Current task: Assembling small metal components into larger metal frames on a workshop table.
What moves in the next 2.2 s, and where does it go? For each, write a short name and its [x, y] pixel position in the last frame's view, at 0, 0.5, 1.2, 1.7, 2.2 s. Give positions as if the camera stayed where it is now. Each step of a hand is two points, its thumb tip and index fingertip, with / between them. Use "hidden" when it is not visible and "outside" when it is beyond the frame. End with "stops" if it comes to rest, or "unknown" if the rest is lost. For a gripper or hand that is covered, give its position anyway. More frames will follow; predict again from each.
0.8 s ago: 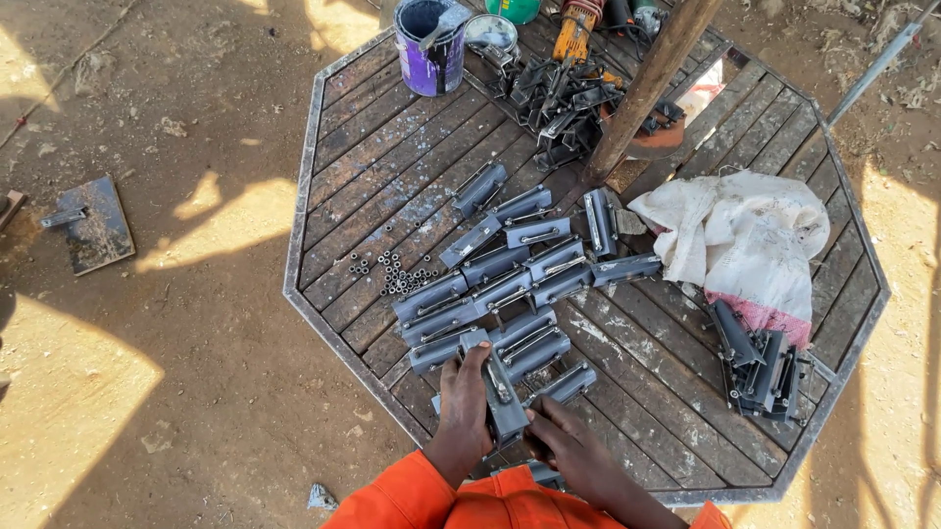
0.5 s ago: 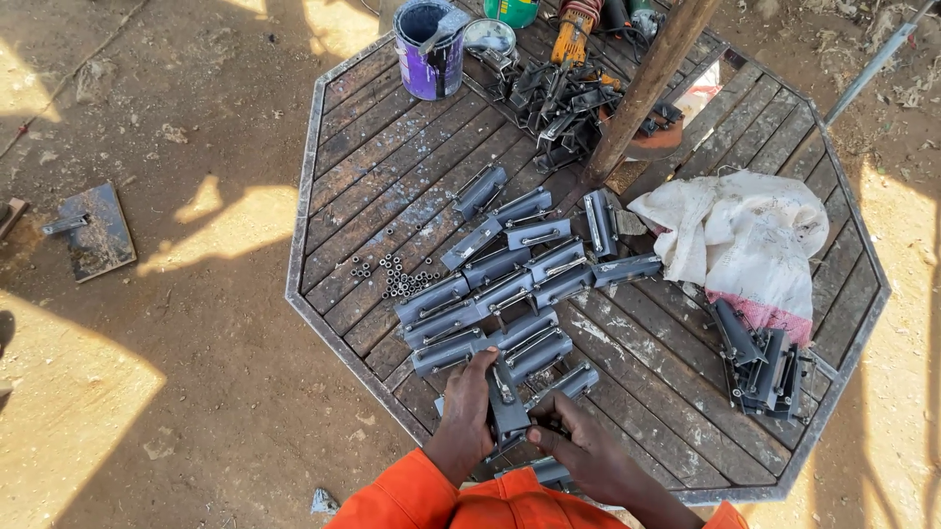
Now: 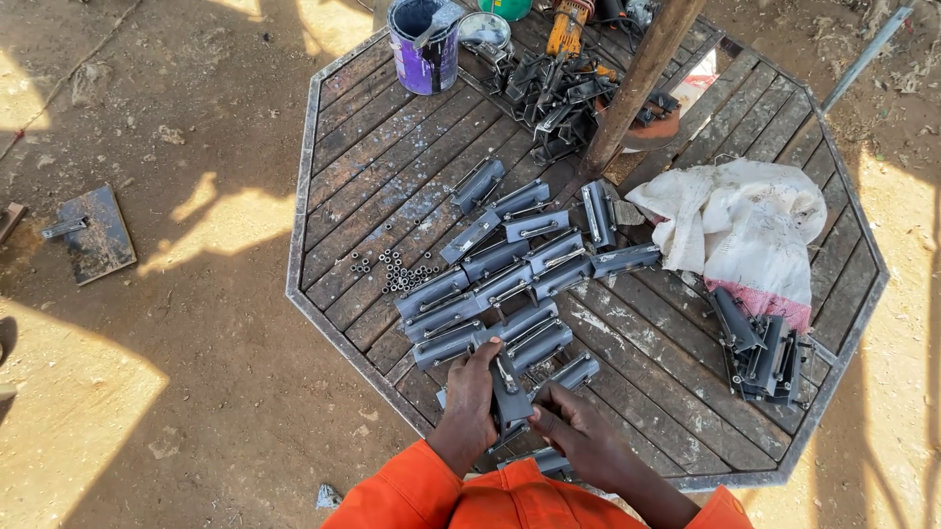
left hand: [495, 338]/[484, 353] [504, 340]/[499, 335] [486, 341]/[485, 348] [483, 334]/[448, 347] [494, 340]/[456, 351]

